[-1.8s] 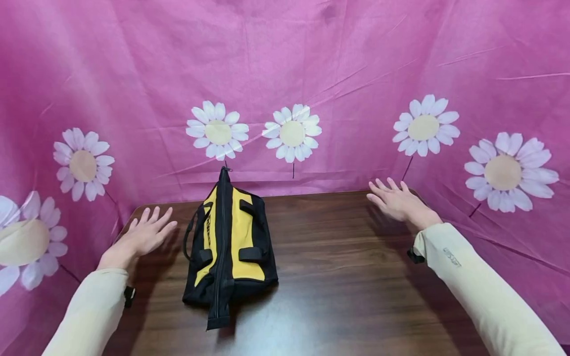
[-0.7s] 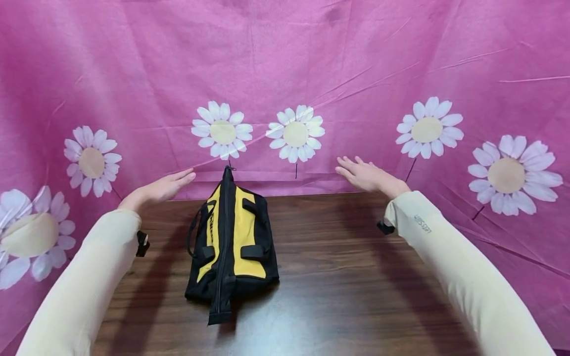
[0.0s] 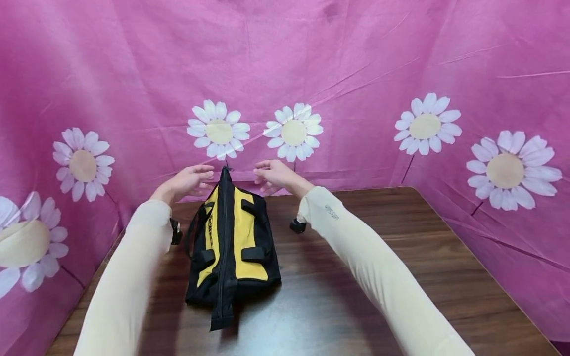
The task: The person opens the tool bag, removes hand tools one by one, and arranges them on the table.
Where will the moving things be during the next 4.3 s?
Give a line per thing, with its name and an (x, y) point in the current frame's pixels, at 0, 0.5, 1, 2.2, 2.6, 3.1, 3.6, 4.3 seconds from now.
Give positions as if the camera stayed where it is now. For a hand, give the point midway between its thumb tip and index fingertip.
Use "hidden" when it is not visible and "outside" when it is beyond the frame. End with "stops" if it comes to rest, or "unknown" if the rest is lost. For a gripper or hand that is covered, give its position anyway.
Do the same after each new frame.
left hand: (216, 170) (225, 168) (227, 167) (227, 168) (229, 169) (226, 169) stops
right hand: (258, 167) (233, 173) (228, 167) (230, 172) (230, 173) (228, 175) (224, 181) (226, 202)

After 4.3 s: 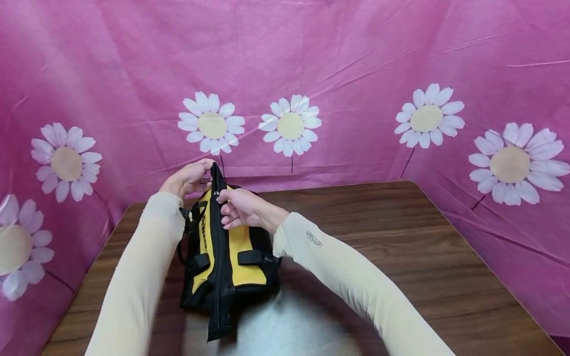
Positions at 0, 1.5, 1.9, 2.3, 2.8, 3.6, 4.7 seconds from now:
black and yellow tool bag: (227, 246) (219, 237) stops
left hand: (216, 165) (206, 183) (203, 181) (198, 180) (201, 217) (181, 216) (174, 210)
right hand: (221, 201) (213, 205) (213, 222) (217, 265) (218, 272) (215, 291) (207, 238)

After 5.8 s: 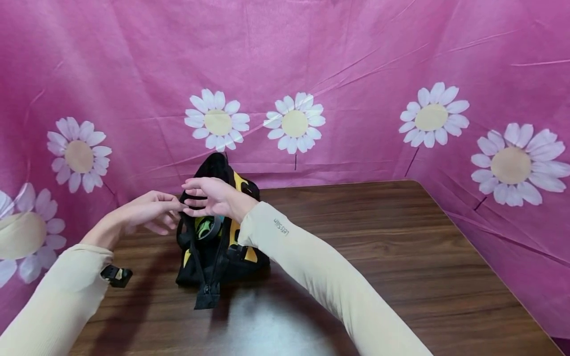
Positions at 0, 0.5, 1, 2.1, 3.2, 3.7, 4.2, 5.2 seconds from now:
black and yellow tool bag: (221, 229) (218, 227) (215, 228) (211, 234) stops
white tape roll with yellow core: (204, 226) (204, 226) (204, 226) (204, 226) (204, 226) (200, 230) (205, 236) (223, 226)
left hand: (184, 212) (164, 207) (172, 205) (169, 225) (171, 230) stops
right hand: (187, 185) (216, 200) (232, 210) (225, 229) (211, 228) (206, 226) (209, 229) (230, 213)

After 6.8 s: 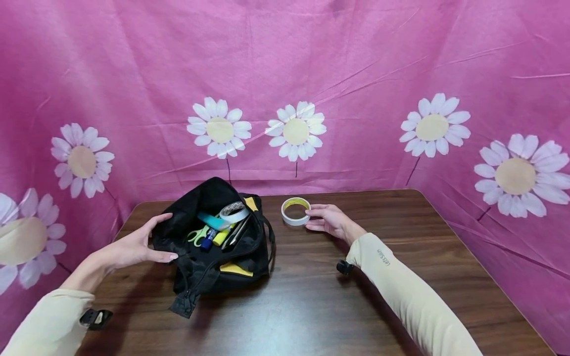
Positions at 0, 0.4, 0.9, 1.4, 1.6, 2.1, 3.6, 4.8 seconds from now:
left hand: (173, 235) (172, 234) (164, 232) stops
right hand: (313, 211) (312, 215) (313, 214) (314, 206) (307, 200) (264, 191) (227, 227) (218, 222)

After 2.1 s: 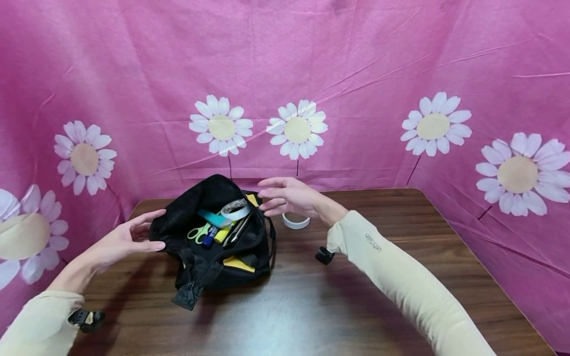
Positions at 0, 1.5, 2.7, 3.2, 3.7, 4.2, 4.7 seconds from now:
teal utility knife: (214, 218) (214, 218) (211, 220) (208, 222) (208, 219) (233, 202) (293, 191)
right hand: (265, 189) (228, 225) (219, 220) (213, 224) (217, 216) (258, 197) (318, 191)

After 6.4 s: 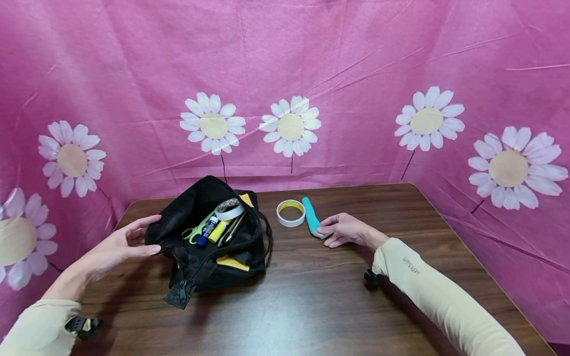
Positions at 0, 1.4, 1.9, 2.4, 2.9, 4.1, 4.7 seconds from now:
white tape roll with dark printed core: (229, 209) (229, 209) (229, 209) (229, 209) (229, 209) (222, 209) (206, 226)
right hand: (325, 230) (290, 199) (226, 202) (208, 209) (225, 212) (226, 208) (217, 224)

